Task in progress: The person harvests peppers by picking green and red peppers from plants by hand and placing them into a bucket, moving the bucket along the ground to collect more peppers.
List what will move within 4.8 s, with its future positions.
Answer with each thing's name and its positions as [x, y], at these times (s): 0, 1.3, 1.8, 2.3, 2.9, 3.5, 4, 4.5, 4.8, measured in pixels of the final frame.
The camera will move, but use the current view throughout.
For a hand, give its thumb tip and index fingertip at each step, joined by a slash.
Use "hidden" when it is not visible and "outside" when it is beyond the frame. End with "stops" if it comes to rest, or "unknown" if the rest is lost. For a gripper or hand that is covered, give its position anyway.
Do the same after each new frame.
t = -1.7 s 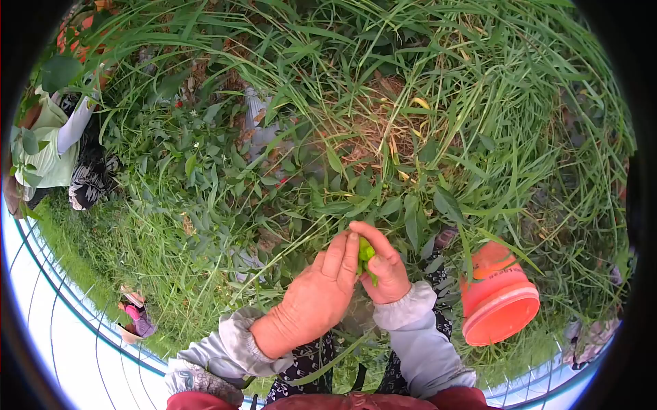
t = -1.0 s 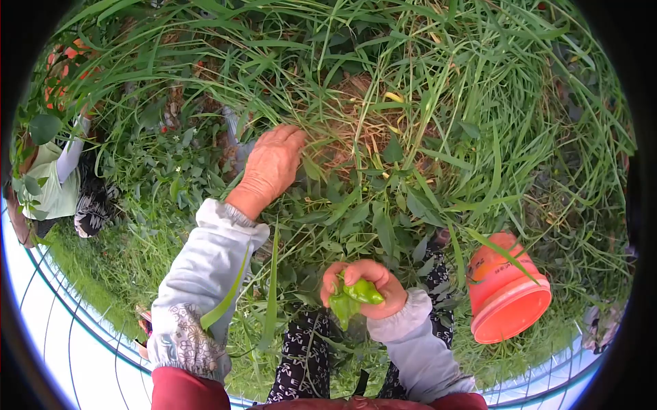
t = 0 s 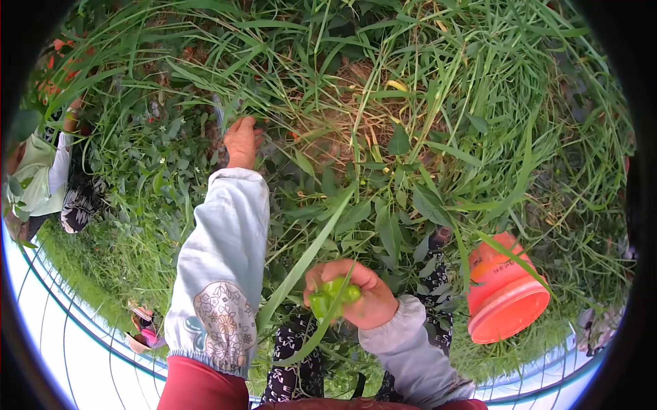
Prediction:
bunch of green peppers: [333, 298] [339, 303] [347, 303] [342, 298] [349, 291] [354, 286] [351, 284] [348, 273] [351, 267]
handful of green and red peppers: hidden hidden hidden [298, 79] [298, 79] [269, 109] [286, 143] [275, 94] [271, 74]
left hand: [251, 118]/[251, 118] [329, 90]/[339, 77] [275, 168]/[280, 143] [250, 83]/[249, 79] [262, 122]/[263, 110] [262, 93]/[265, 95] [285, 127]/[294, 121] [266, 68]/[259, 61] [267, 54]/[266, 51]
right hand: [356, 297]/[323, 277] [369, 302]/[326, 274] [380, 303]/[339, 274] [370, 296]/[332, 268] [382, 285]/[339, 260] [385, 280]/[345, 256] [384, 276]/[345, 251] [378, 268]/[342, 245] [382, 263]/[347, 240]

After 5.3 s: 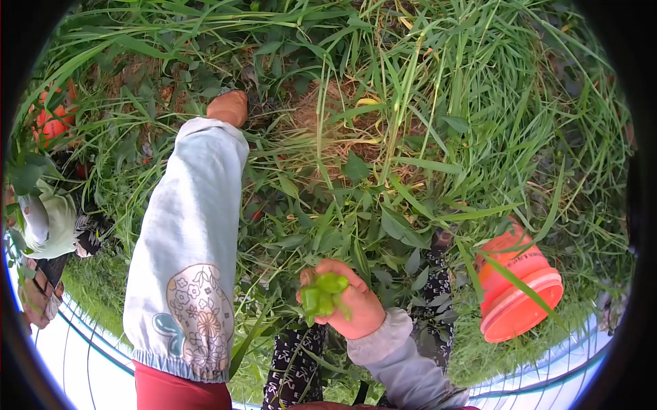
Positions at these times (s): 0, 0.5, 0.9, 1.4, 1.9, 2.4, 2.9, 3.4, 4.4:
bunch of green peppers: [322, 295] [319, 303] [327, 311] [333, 317] [329, 319] [317, 323] [327, 326] [338, 326] [355, 313]
left hand: [238, 108]/[240, 104] [250, 122]/[252, 111] [233, 170]/[231, 162] [269, 242]/[264, 236] [264, 257]/[259, 243] [268, 276]/[267, 261] [273, 280]/[271, 275] [273, 288]/[268, 278] [307, 98]/[304, 95]
right hand: [352, 290]/[319, 267] [347, 295]/[315, 274] [357, 305]/[320, 280] [366, 307]/[325, 283] [362, 310]/[320, 284] [349, 316]/[310, 289] [362, 319]/[319, 290] [374, 318]/[329, 289] [389, 306]/[342, 282]

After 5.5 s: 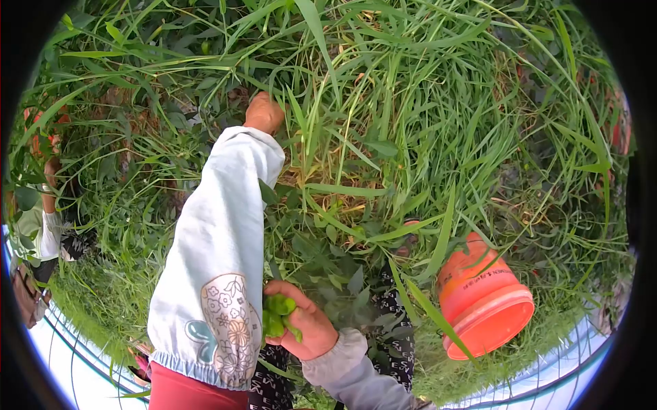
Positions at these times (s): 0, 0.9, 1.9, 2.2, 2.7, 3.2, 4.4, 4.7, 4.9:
orange plastic bucket: [483, 297] [483, 297] [483, 297] [483, 297] [483, 297] [483, 297] [480, 311] [482, 308] [481, 301]
bunch of green peppers: [278, 315] [260, 321] outside [454, 391] hidden hidden hidden hidden hidden
handful of green and red peppers: hidden [261, 207] outside outside [515, 362] hidden hidden hidden hidden
left hand: [282, 104]/[276, 100] [259, 179]/[269, 175] outside/[286, 394] outside/[485, 396] [522, 357]/[523, 356] [499, 352]/[508, 348] [489, 384]/[486, 375] [516, 395]/[518, 384] [466, 375]/[470, 362]
right hand: [296, 310]/[264, 289] [287, 315]/[257, 292] outside/[314, 393] [471, 388]/[463, 371] [506, 356]/[499, 342] [505, 350]/[504, 339] [475, 346]/[473, 339] [476, 343]/[477, 336] [474, 337]/[474, 331]

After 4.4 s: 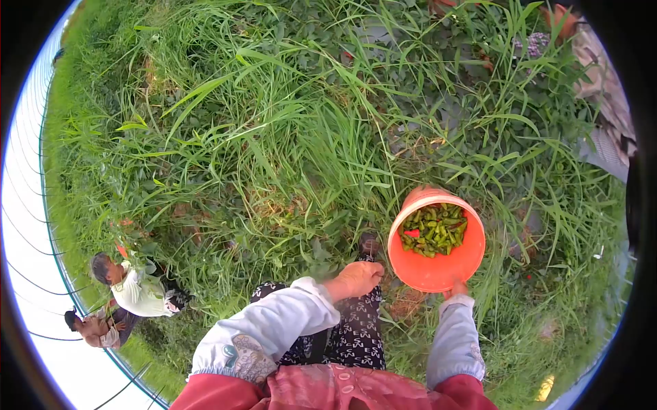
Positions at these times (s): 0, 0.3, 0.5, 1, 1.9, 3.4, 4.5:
orange plastic bucket: [436, 240] [426, 235] [420, 231] [329, 174] [240, 102] [238, 110] [238, 110]
left hand: [378, 277]/[381, 272] [356, 265]/[361, 257] [314, 255]/[318, 248] [272, 247]/[278, 240] [266, 236]/[270, 231] [282, 210]/[285, 208] [463, 172]/[470, 169]
right hand: [454, 274]/[457, 271] [444, 270]/[448, 264] [437, 264]/[441, 260] [368, 202]/[371, 196] [258, 101]/[271, 101] [390, 197]/[390, 193] [450, 190]/[451, 183]

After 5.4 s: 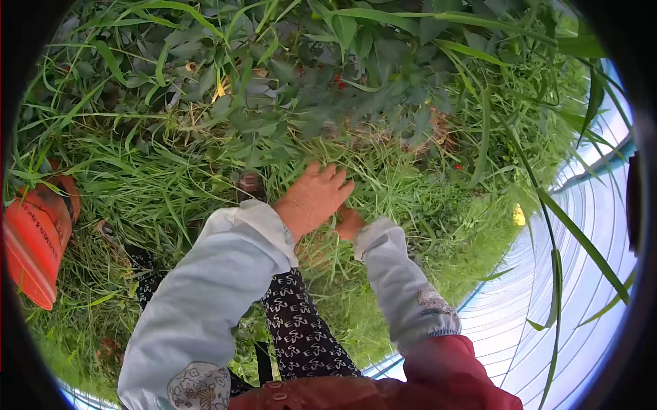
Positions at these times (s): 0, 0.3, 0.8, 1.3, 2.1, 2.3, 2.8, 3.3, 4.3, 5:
pepper plant branch with red peppers: [337, 82] [337, 82] [337, 82] [318, 100] [335, 88] [330, 93] [337, 96] [349, 134] [324, 103] [250, 112]
left hand: [329, 198]/[345, 183] [320, 218]/[326, 208] [311, 221]/[318, 210] [302, 204]/[318, 188] [288, 208]/[296, 195] [287, 212]/[294, 200] [285, 210]/[291, 200] [301, 184]/[307, 173] [315, 94]/[317, 99] [286, 91]/[279, 96]
right hand: [334, 222]/[335, 210] [360, 173]/[355, 158] [338, 86]/[339, 74] [354, 71]/[352, 59] [374, 109]/[377, 103] [374, 113]/[377, 107] [374, 130]/[378, 126] [350, 179]/[357, 180] [398, 106]/[393, 101] [410, 111]/[404, 107]

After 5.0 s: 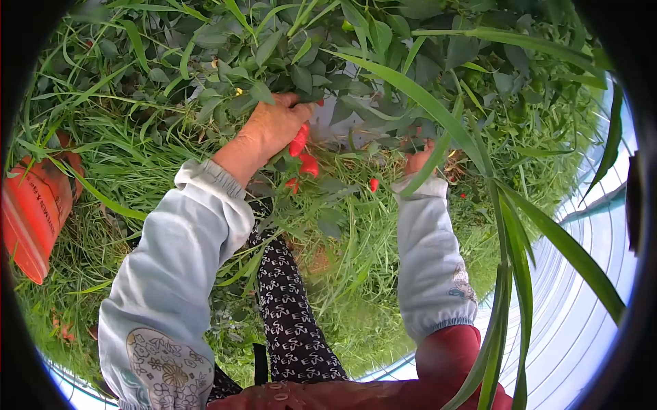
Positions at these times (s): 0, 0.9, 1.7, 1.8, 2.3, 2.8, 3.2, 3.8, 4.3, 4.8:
pepper plant branch with red peppers: [301, 141] [271, 121] [272, 133] [275, 130] [272, 134] [276, 125] [289, 114] [298, 115] [304, 151] [295, 148]
small red pepper: hidden hidden hidden hidden [348, 249] [317, 264] [305, 256] [279, 237] [242, 209] [238, 216]
left hand: [316, 107]/[306, 109] [292, 99]/[294, 105] [293, 103]/[293, 106] [295, 103]/[294, 105] [290, 102]/[288, 103] [298, 98]/[296, 99] [313, 89]/[309, 99] [322, 95]/[319, 105] [272, 131]/[266, 114] [234, 165]/[246, 162]
right hand: [426, 136]/[420, 131] [305, 184]/[299, 174] [364, 195]/[369, 193] [357, 204]/[359, 200] [352, 234]/[343, 229] [321, 251]/[313, 254] [324, 256]/[320, 254] [281, 211]/[273, 175] [253, 225]/[249, 195] [226, 222]/[233, 184]

